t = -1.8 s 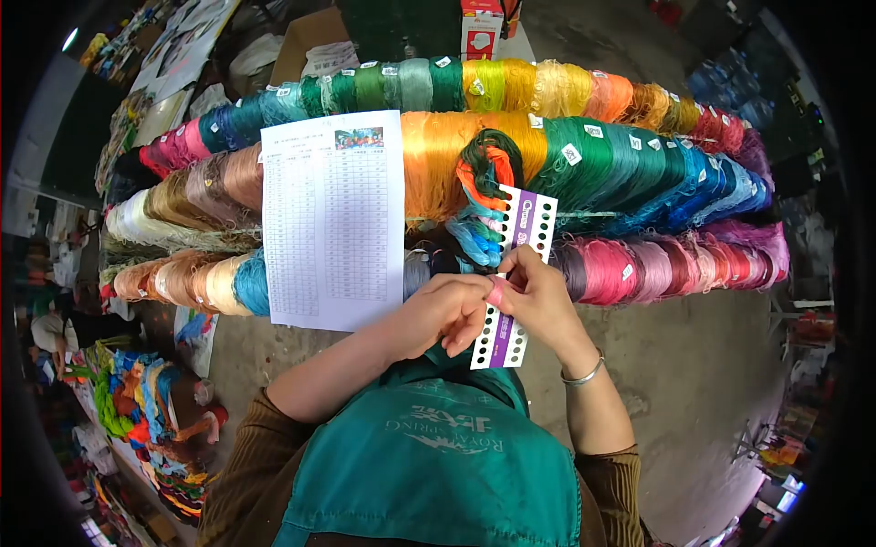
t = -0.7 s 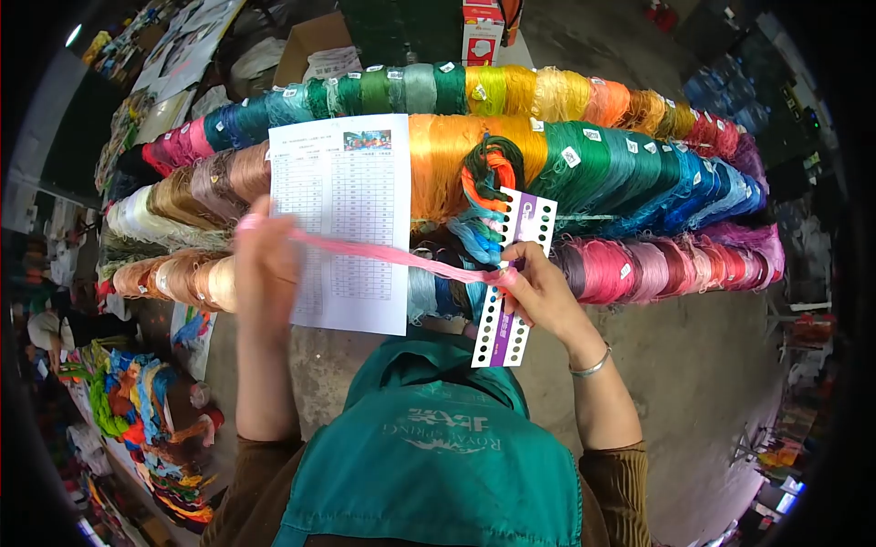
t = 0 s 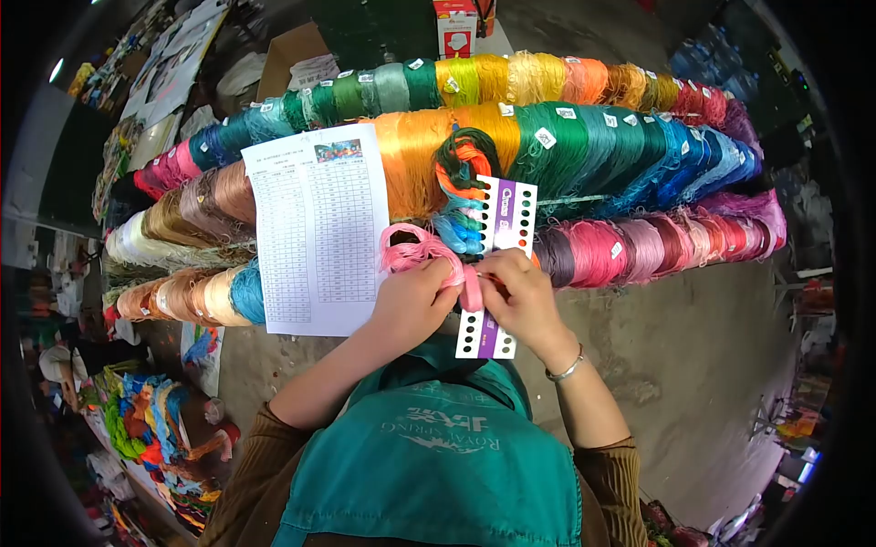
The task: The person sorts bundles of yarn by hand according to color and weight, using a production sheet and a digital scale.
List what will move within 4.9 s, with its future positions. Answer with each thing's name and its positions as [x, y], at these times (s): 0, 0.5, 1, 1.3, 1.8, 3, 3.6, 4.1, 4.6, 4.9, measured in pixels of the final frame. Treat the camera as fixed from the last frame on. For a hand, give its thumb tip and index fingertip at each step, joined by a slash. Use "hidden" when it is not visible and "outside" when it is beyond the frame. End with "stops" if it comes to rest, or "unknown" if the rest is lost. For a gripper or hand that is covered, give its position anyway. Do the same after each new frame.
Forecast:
white and purple thread organizer card with threads: [498, 267] [494, 261] [499, 265] [505, 265] [502, 261] [517, 262] [399, 307] [255, 356] [146, 388] [161, 436]
pink thread skein: [427, 256] [445, 260] [444, 253] [446, 255] [421, 264] [383, 254] [418, 248] [271, 387] [199, 460] [187, 483]
printed production sheet: [319, 230] [319, 230] [319, 230] [319, 230] [319, 230] [317, 267] [223, 280] [232, 425] [223, 487] [214, 519]
left hand: [456, 287]/[446, 281] [469, 280]/[465, 290] [462, 276]/[446, 278] [460, 281]/[458, 275] [418, 285]/[404, 288] [265, 238]/[241, 214] [184, 296]/[189, 284] [220, 446]/[218, 436] [230, 504]/[228, 499] [226, 533]/[226, 531]
right hand: [488, 279]/[486, 267] [478, 278]/[480, 266] [503, 268]/[503, 268] [504, 258]/[503, 255] [487, 276]/[487, 270] [505, 255]/[534, 211] [597, 271]/[624, 242] [260, 301]/[256, 269] [149, 446]/[141, 443] [147, 464]/[143, 454]

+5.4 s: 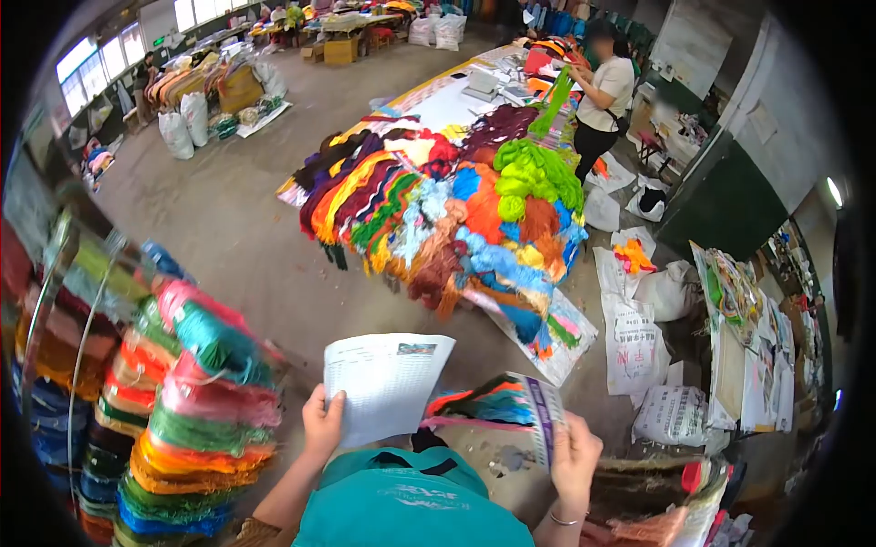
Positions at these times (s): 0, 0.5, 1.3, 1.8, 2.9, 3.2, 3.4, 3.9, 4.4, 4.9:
white and purple thread organizer card with threads: [545, 421] [527, 318] [556, 223] [575, 210] [465, 214] stops
printed production sheet: [383, 387] [396, 306] [397, 205] [427, 229] [380, 192] stops
dark purple yarn bundle: hidden [353, 172] [353, 172] [353, 172] [353, 172] [353, 172] [353, 172] [369, 171] [377, 160] [358, 166]
pale mint yarn bundle: hidden hidden hidden hidden hidden hidden hidden [360, 144] [371, 141] [344, 105]
left hand: [343, 394]/[344, 391] [363, 307]/[363, 306] [361, 195]/[363, 193] [372, 212]/[385, 200] [353, 169]/[354, 169] [363, 157]/[358, 156] [354, 139]/[350, 128] [338, 128]/[335, 130] [369, 142]/[371, 141] [336, 97]/[341, 95]
right hand: [559, 424]/[557, 417] [542, 286]/[539, 277] [548, 180]/[556, 179] [566, 170]/[571, 172] [471, 176]/[477, 173] [428, 141]/[426, 142] [402, 132]/[401, 133] [380, 142]/[377, 138] [382, 145]/[380, 142] [372, 126]/[374, 126]

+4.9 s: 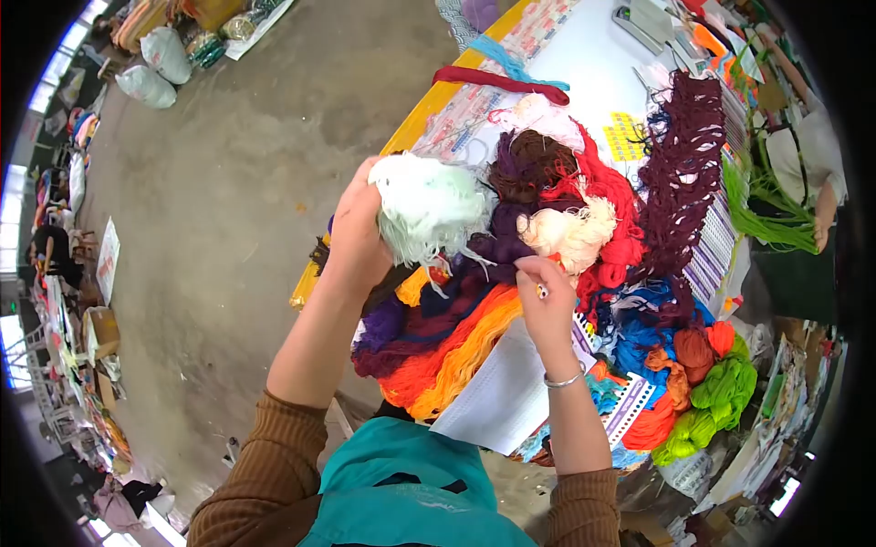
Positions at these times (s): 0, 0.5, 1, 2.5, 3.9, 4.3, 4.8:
pale mint yarn bundle: [427, 208] [274, 384] [330, 483] outside outside outside [508, 542]
left hand: [389, 182]/[408, 160] [180, 368]/[213, 347] [282, 510]/[305, 487] outside outside outside outside
right hand: [520, 275]/[522, 264] [411, 338]/[361, 344] [336, 481]/[324, 470] outside outside outside [547, 535]/[552, 519]

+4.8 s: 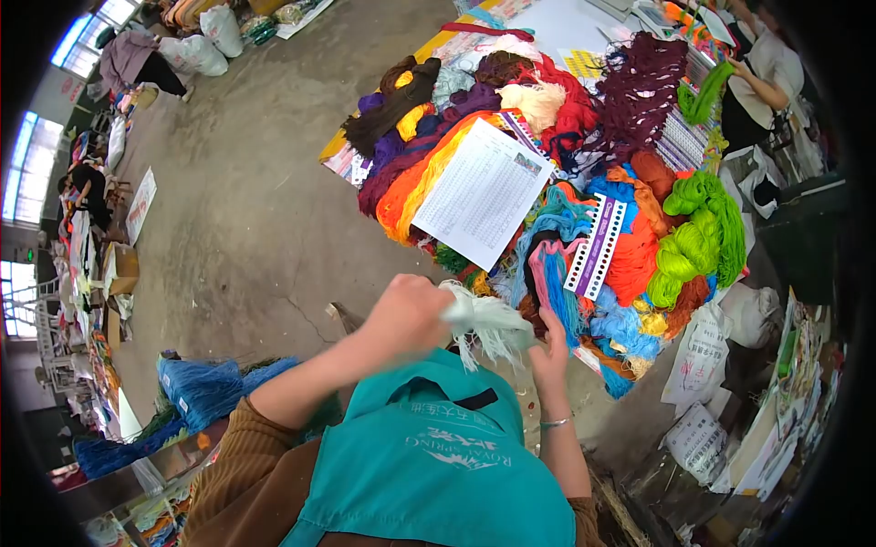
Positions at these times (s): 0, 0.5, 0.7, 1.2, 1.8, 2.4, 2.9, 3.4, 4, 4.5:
pale mint yarn bundle: [482, 321] [494, 357] [492, 333] [425, 311] [413, 273] [408, 270] [418, 283] [421, 296] [424, 292] [426, 303]
left hand: [442, 325]/[444, 310] [453, 378]/[466, 359] [442, 381]/[443, 382] [426, 351]/[455, 349] [408, 301]/[433, 313] [421, 303]/[437, 280] [412, 300]/[439, 288] [410, 318]/[447, 289] [431, 318]/[458, 302] [440, 325]/[459, 302]
right hand: [534, 346]/[536, 315] [535, 367]/[528, 360] [551, 323]/[544, 315] [502, 263]/[504, 262] [502, 246]/[502, 245] [431, 309]/[429, 293] [431, 316]/[427, 307] [431, 338]/[420, 336] [438, 336]/[444, 319] [445, 333]/[444, 322]

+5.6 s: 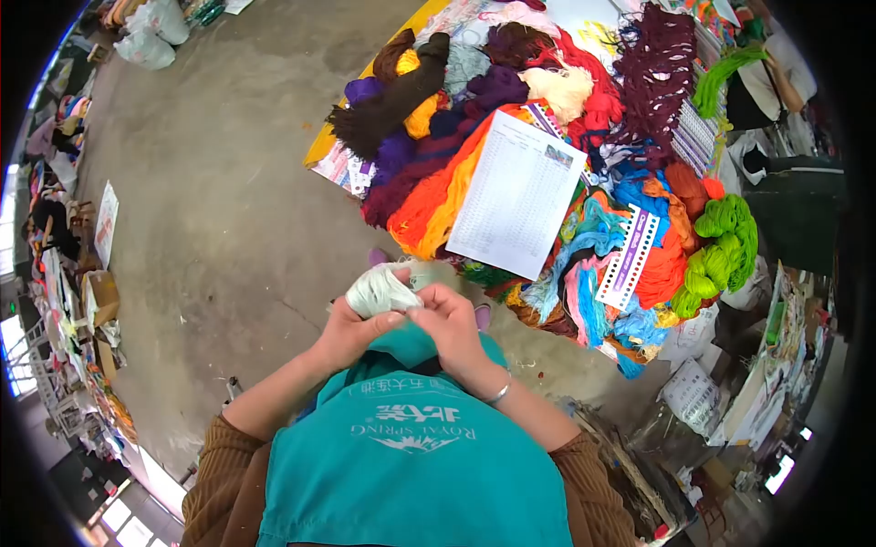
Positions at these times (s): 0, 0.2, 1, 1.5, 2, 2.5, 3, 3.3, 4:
pale mint yarn bundle: [379, 291] [301, 242] [180, 111] [210, 10] outside outside outside outside outside
left hand: [398, 315]/[401, 273] [309, 274]/[322, 233] [180, 114]/[183, 120] [158, 38]/[157, 37] outside outside outside outside outside
right hand: [412, 313]/[410, 309] [326, 260]/[325, 252] [208, 98]/[199, 105] outside outside outside unknown

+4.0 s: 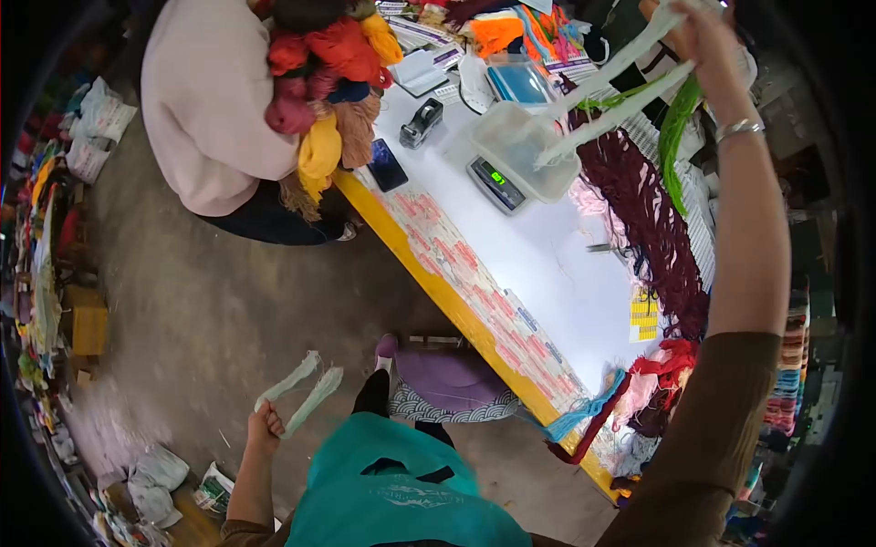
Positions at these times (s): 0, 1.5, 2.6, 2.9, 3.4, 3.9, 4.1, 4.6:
pale mint yarn bundle: [298, 391] [337, 329] [451, 206] [445, 212] [449, 213] [371, 246] [310, 312] [208, 409]
smaller bunch of pale mint yarn strands: [623, 89] [525, 160] [519, 157] [522, 160] [523, 160] [561, 144] [586, 131] [621, 47]
left hand: [262, 399]/[268, 409] [305, 349]/[317, 360] [510, 188]/[517, 193] [516, 192]/[522, 193] [511, 189]/[512, 190] [346, 240]/[339, 254] [243, 340]/[242, 350] [184, 398]/[188, 403]
right hand: [676, 6]/[681, 23] [529, 209]/[535, 191] [518, 194]/[508, 199] [527, 194]/[518, 199] [539, 193]/[532, 195] [637, 96]/[628, 97] [678, 44]/[668, 42] outside

